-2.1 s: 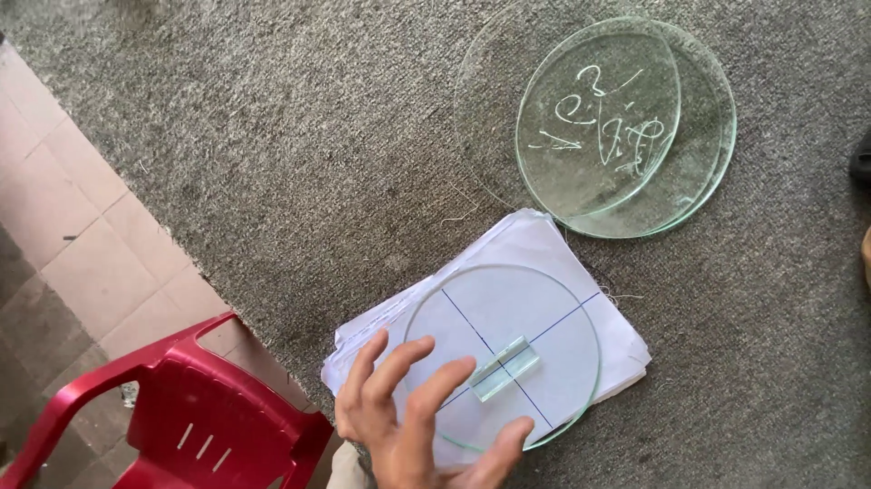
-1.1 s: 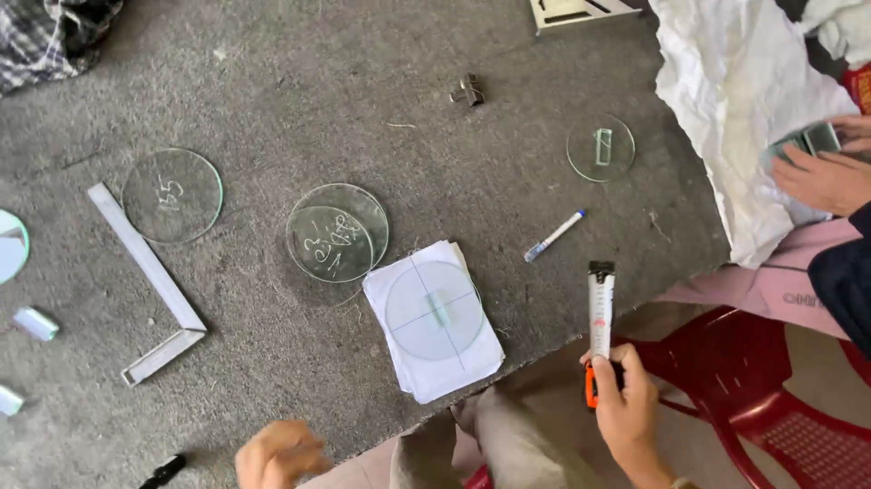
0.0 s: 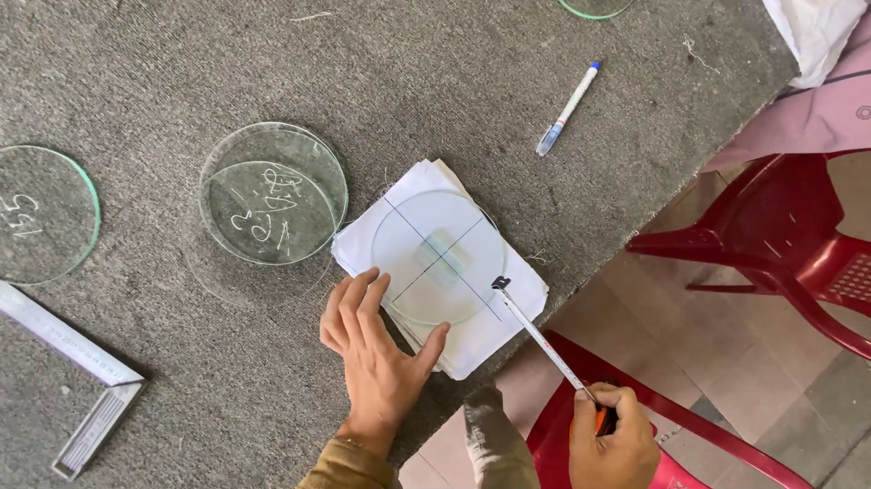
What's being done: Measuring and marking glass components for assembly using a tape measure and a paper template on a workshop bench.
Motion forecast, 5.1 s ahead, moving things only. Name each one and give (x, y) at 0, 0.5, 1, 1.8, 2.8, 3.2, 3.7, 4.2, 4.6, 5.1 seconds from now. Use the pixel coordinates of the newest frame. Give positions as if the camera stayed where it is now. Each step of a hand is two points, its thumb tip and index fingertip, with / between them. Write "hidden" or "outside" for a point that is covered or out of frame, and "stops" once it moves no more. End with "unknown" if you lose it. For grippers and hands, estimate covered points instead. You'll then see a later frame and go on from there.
orange and black tape measure: (604, 420) (578, 415) (589, 408) (589, 401) (592, 401) (592, 403) (622, 440) (675, 268) (640, 142) (621, 129)
left hand: (447, 323)/(384, 280) (491, 316)/(398, 274) (478, 303)/(394, 272) (461, 293)/(388, 269) (465, 292)/(391, 267) (467, 291)/(391, 266) (459, 317)/(380, 292) (416, 315)/(358, 294) (445, 315)/(356, 293) (494, 289)/(397, 255)
right hand: (585, 391)/(589, 403) (558, 395)/(559, 401) (561, 388)/(564, 394) (562, 380)/(564, 388) (563, 379)/(568, 388) (563, 381)/(566, 389) (623, 398)/(622, 411) (651, 249)/(653, 249) (603, 145)/(605, 145) (580, 137)/(588, 137)

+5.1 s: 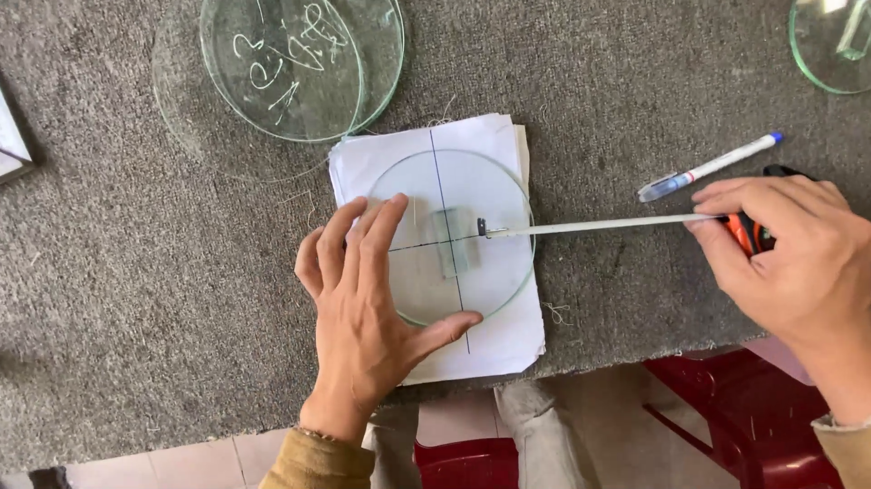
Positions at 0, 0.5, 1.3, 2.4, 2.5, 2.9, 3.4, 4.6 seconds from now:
orange and black tape measure: (751, 231) (752, 225) (750, 223) (739, 215) (740, 215) stops
left hand: (484, 316)/(400, 204) (474, 289)/(428, 208) (462, 282)/(437, 218) (465, 285)/(439, 217) (467, 285)/(438, 217) (468, 287)/(440, 218) stops
right hand: (697, 209)/(707, 215) (697, 205)/(703, 206) (698, 203)/(701, 204) (688, 191)/(692, 198) stops

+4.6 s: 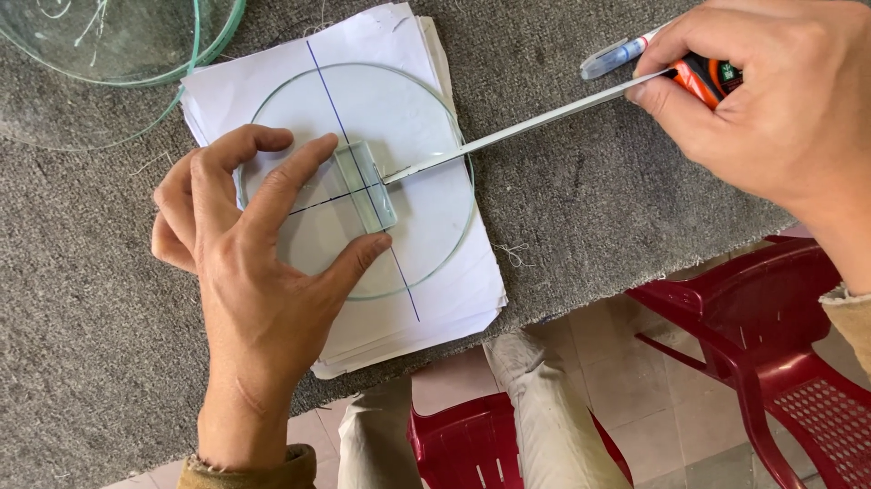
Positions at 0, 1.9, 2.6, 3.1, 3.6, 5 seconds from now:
orange and black tape measure: (710, 77) (68, 470) (27, 314) (24, 317) (21, 314) (35, 324)
left hand: (399, 236)/(330, 146) (26, 414)/(118, 385) (101, 259)/(105, 261) (104, 252)/(104, 263) stops
right hand: (643, 70)/(646, 78) (211, 464)/(193, 413) (608, 163)/(613, 128) (602, 170)/(606, 133) (576, 172)/(586, 139) (368, 229)/(363, 113)

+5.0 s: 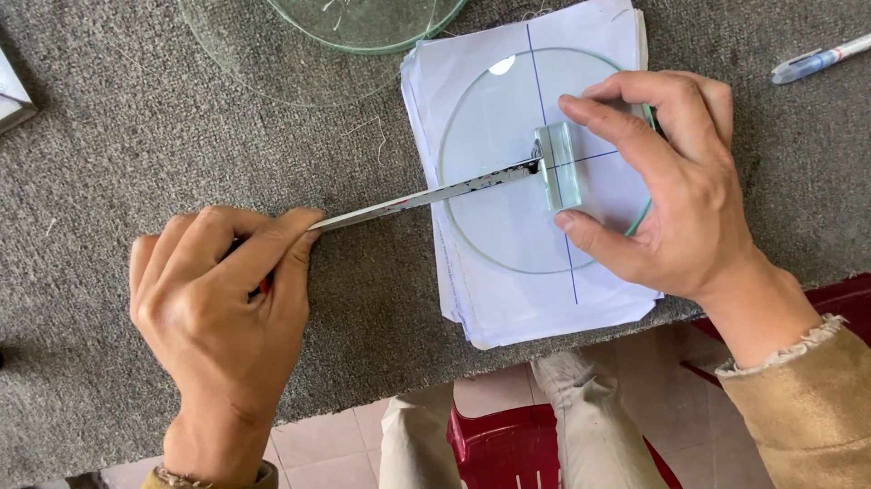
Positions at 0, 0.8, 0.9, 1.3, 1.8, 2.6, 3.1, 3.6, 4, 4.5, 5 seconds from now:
right hand: (558, 212)/(569, 104) (558, 212)/(563, 112) (558, 211)/(562, 113) (557, 209)/(563, 116) (555, 211)/(560, 119) stops

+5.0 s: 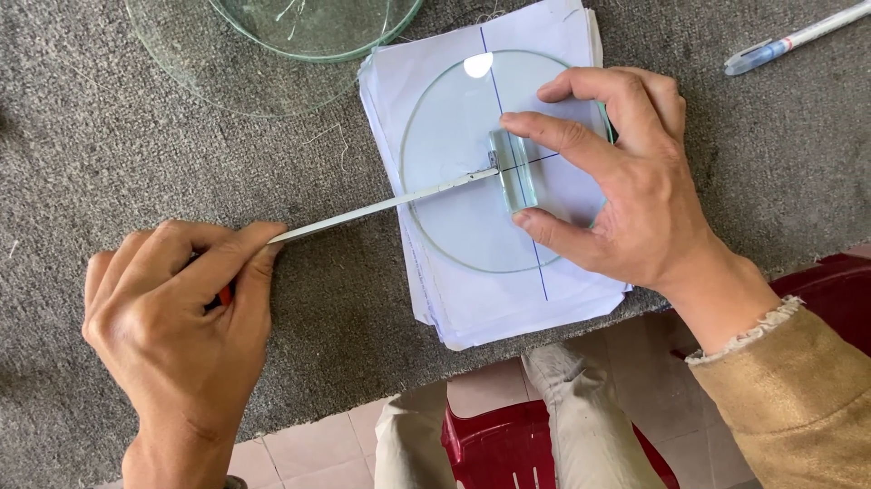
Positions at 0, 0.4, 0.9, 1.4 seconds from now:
orange and black tape measure: (218, 289) (175, 309) (126, 332) (96, 346)
left hand: (268, 222)/(274, 225) (218, 234)/(219, 229) (155, 277)/(141, 247) (491, 261)/(417, 155)
right hand: (514, 210)/(510, 122) (587, 191)/(593, 48) (632, 133)/(613, 72) (555, 200)/(539, 109)

